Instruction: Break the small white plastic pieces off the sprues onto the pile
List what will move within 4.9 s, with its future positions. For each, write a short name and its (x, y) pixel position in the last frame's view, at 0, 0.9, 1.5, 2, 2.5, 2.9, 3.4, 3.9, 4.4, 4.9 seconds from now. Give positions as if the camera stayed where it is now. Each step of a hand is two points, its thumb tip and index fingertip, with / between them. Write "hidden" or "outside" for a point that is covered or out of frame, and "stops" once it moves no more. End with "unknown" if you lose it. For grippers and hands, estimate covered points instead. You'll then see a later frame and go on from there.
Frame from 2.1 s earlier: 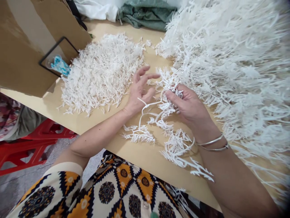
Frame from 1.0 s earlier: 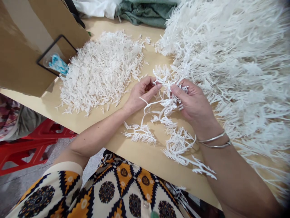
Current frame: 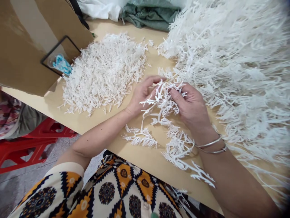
white branching plastic sprue: (165, 120) (162, 129) (165, 123) (166, 125) (167, 123) (166, 123) (166, 122) (164, 122) (166, 125) (165, 123)
left hand: (162, 86)/(166, 80) (147, 76)/(148, 75) (171, 94)/(171, 86) (171, 93)/(164, 96) (170, 90)/(165, 94) (174, 94)/(165, 98) (167, 85)/(164, 89) (168, 87)/(168, 88) (173, 98)/(162, 93) (168, 89)/(165, 89)
right hand: (170, 90)/(168, 92) (159, 103)/(164, 106) (164, 92)/(173, 88) (175, 90)/(175, 91) (178, 89)/(178, 74) (174, 90)/(170, 93) (169, 91)/(168, 90) (163, 95)/(160, 90) (174, 90)/(174, 93) (189, 82)/(185, 86)

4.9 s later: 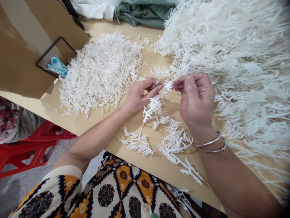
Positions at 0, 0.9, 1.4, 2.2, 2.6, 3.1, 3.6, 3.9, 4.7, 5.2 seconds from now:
white branching plastic sprue: (162, 122) (163, 124) (162, 124) (162, 124) (162, 126) (166, 126) (162, 123) (165, 129) (164, 124) (166, 125)
left hand: (164, 88)/(162, 88) (169, 94)/(163, 95) (167, 94)/(160, 96) (168, 92)/(159, 94) (170, 95)/(157, 97) (171, 95)/(163, 96) (169, 92)/(160, 94) (173, 99)/(166, 100) (170, 96)/(162, 96) (168, 91)/(164, 91)
right hand: (185, 79)/(181, 84) (175, 83)/(172, 86) (167, 91)/(169, 95) (164, 91)/(164, 92) (166, 91)/(167, 93) (178, 82)/(177, 80) (166, 91)/(166, 92) (174, 85)/(175, 88) (168, 93)/(168, 94) (172, 84)/(167, 87)

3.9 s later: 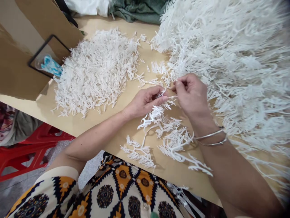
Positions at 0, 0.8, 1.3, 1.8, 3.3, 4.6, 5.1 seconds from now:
white branching plastic sprue: (163, 127) (162, 123) (164, 123) (163, 125) (161, 120) (166, 119) (167, 122)
left hand: (171, 97)/(164, 98) (168, 94)/(160, 94) (166, 88)/(161, 89) (170, 94)/(164, 95) (152, 74)/(157, 77) (157, 85)/(158, 76) (167, 92)/(158, 90)
right hand: (171, 83)/(173, 86) (166, 90)/(166, 91) (170, 81)/(164, 84) (169, 86)/(168, 87) (160, 91)/(160, 89) (173, 79)/(176, 82) (167, 84)/(173, 83)

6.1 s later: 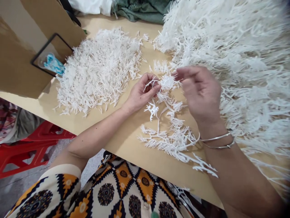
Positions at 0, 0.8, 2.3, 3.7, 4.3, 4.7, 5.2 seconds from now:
left hand: (163, 85)/(157, 83) (170, 85)/(159, 90) (175, 98)/(163, 99) (173, 92)/(161, 95) (173, 88)/(159, 94) (174, 89)/(159, 95) (172, 92)/(159, 97)
right hand: (182, 80)/(176, 74) (178, 79)/(181, 79) unknown

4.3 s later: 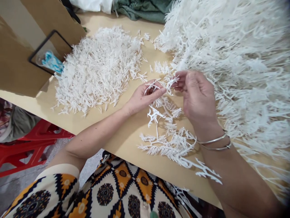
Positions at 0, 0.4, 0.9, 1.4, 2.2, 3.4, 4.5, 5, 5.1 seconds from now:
white branching plastic sprue: (169, 125) (168, 125) (169, 126) (170, 127) (166, 120) (163, 120) (164, 121) (164, 123) (164, 123)
left hand: (174, 89)/(159, 94) (174, 90)/(159, 95) (173, 92)/(159, 97) (173, 95)/(159, 98) (160, 78)/(161, 84) (161, 82)/(158, 81) (166, 83)/(157, 87) (171, 88)/(161, 89) (171, 87)/(161, 89)
right hand: (181, 77)/(176, 78) (166, 86)/(171, 87) (182, 77)/(184, 72) (177, 82)/(174, 84) (175, 81)/(171, 76) (162, 89)/(166, 86) (163, 87)/(166, 86) (166, 89)/(168, 89) (169, 88)/(172, 87)

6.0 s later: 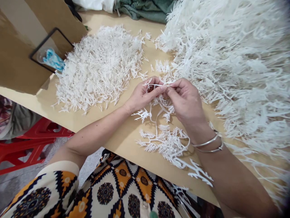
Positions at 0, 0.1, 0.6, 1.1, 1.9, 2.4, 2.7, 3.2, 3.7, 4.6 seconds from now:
white branching plastic sprue: (164, 122) (163, 123) (166, 124) (161, 121) (170, 122) (154, 132) (154, 132) (154, 132) (155, 120) (147, 112)
left hand: (171, 86)/(163, 90) (170, 86)/(162, 90) (164, 79)/(160, 87) (145, 67)/(153, 72) (127, 96)/(133, 101) (117, 110)/(121, 91) (128, 110)/(133, 98) (148, 103)/(159, 93) (153, 108)/(149, 104) (155, 95)/(149, 98)
right hand: (165, 87)/(169, 90) (164, 87)/(168, 90) (187, 75)/(186, 72) (169, 93)/(168, 93) (208, 113)/(216, 110) (192, 147)/(188, 147) (171, 194)/(168, 182) (178, 191)/(159, 171) (164, 98)/(163, 97) (166, 95)/(169, 83)

